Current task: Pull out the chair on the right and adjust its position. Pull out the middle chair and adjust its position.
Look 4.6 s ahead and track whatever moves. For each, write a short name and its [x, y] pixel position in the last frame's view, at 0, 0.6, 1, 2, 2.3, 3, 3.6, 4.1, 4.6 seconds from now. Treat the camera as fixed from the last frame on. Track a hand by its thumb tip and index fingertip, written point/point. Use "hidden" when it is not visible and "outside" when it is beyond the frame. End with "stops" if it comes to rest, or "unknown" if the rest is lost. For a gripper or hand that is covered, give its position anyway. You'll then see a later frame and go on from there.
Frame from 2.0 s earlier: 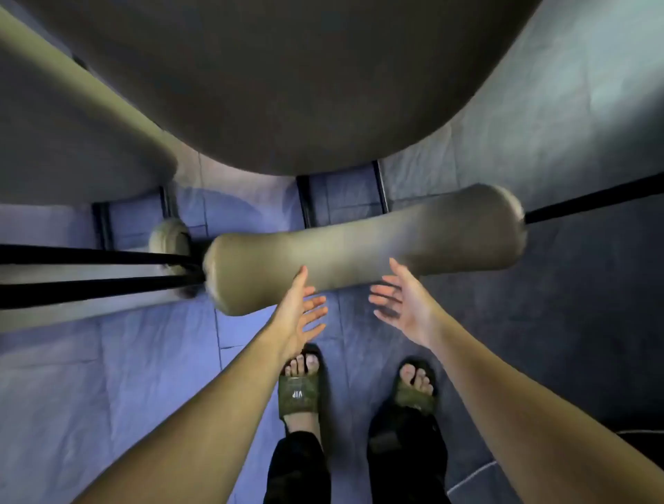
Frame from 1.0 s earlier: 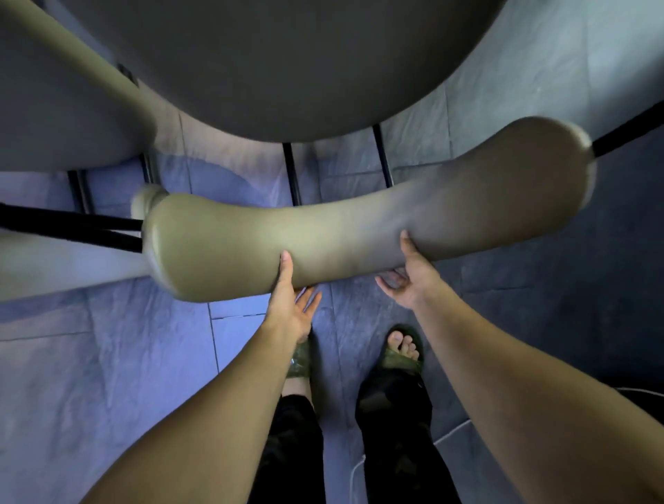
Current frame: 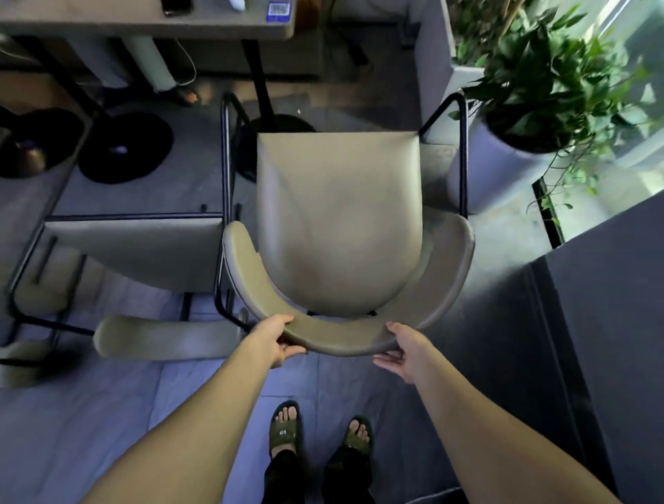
beige padded armchair with black metal frame: [342, 234] [348, 221] [348, 206] [394, 225] stops
beige padded armchair with black metal frame: [145, 260] [145, 260] [145, 260] [145, 260] [145, 260] [145, 260] [235, 276] [225, 271] [200, 240]
left hand: [298, 316]/[292, 323] [297, 257]/[292, 263] [297, 232]/[290, 238] outside outside [125, 337]/[132, 349] [163, 337]/[174, 346] [145, 337]/[155, 348] [77, 319]/[84, 333]
right hand: [380, 325]/[386, 337] [383, 271]/[383, 280] [383, 249]/[384, 258] [122, 317]/[123, 327] [127, 338]/[128, 341] [193, 343]/[186, 350] [218, 339]/[213, 344] [206, 338]/[195, 346] [154, 323]/[152, 341]

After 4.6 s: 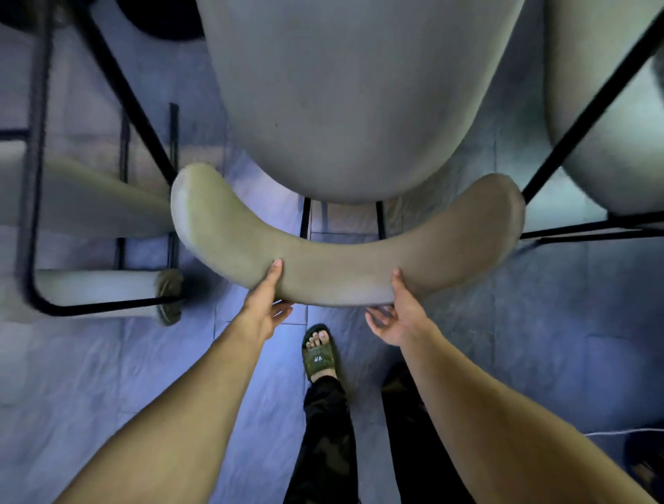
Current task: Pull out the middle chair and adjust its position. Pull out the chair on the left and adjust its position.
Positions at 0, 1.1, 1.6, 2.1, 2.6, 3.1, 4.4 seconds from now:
beige padded armchair with black metal frame: [353, 135] [342, 78] [346, 54] [349, 60] [367, 61] stops
beige padded armchair with black metal frame: [83, 213] [83, 213] [83, 213] [83, 213] [83, 213] [83, 213] [145, 235]
left hand: [283, 260]/[281, 275] [215, 152]/[209, 171] [218, 31]/[219, 53] outside/[227, 44] outside outside [78, 292]/[98, 305]
right hand: [391, 267]/[376, 288] [425, 178]/[417, 211] [438, 60]/[429, 99] [434, 62]/[426, 104] [56, 74]/[37, 176] outside [150, 295]/[150, 303]

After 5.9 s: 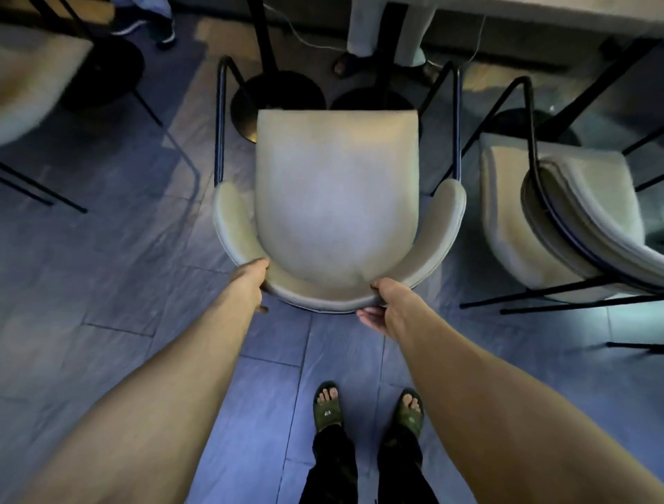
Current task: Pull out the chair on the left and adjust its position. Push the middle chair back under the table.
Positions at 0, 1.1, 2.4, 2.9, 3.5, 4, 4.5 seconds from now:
beige padded armchair with black metal frame: [571, 218] [571, 218] [571, 218] [571, 218] [558, 223] [545, 230] [523, 208]
beige padded armchair with black metal frame: [337, 213] [347, 161] [349, 146] stops
left hand: [272, 257]/[262, 266] [291, 172]/[283, 176] [322, 143]/[317, 159] [601, 149]/[607, 162] [659, 181]/[583, 201] [616, 202]/[595, 211] [577, 170]/[549, 184]
right hand: [368, 287]/[369, 300] [372, 191]/[369, 204] [424, 156]/[406, 177] outside outside outside [658, 241]/[656, 245]

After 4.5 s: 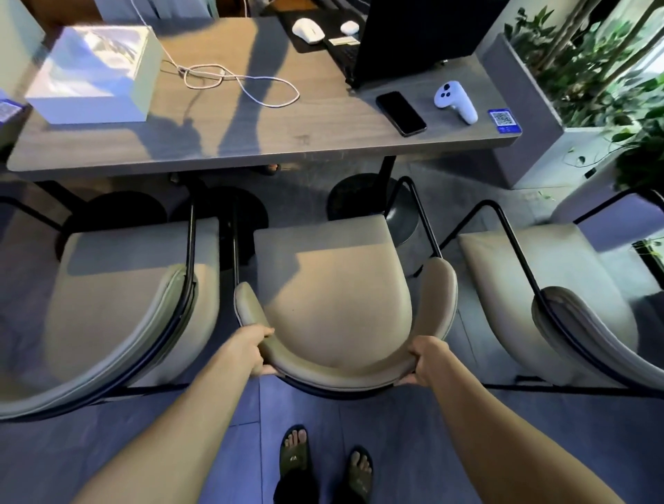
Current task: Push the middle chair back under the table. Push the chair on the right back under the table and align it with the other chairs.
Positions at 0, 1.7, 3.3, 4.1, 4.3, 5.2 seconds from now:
beige padded armchair with black metal frame: [560, 307] [560, 307] [606, 303] [512, 281] [491, 273] [474, 258]
beige padded armchair with black metal frame: [337, 303] [298, 282] stops
left hand: [280, 331]/[274, 339] [315, 283]/[311, 286] [616, 318]/[629, 321] [511, 290]/[509, 291] [483, 278]/[491, 280] [453, 254]/[439, 260]
right hand: [403, 354]/[413, 348] [461, 313]/[460, 320] unknown

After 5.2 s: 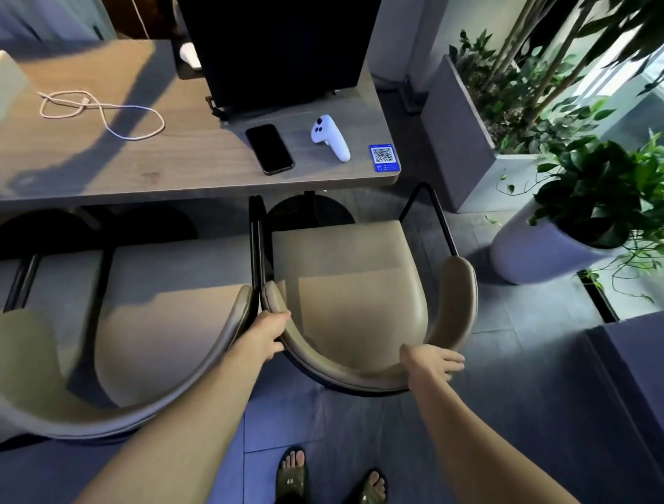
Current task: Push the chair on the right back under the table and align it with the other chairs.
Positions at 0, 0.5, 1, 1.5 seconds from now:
beige padded armchair with black metal frame: [355, 303] [337, 303] [328, 307] [330, 306]
left hand: [290, 311]/[285, 315] [227, 322]/[219, 319] [232, 356]/[225, 339] [235, 351]/[228, 335]
right hand: [418, 357]/[461, 360] [270, 335]/[288, 330] [290, 353]/[290, 321] [289, 350]/[289, 321]

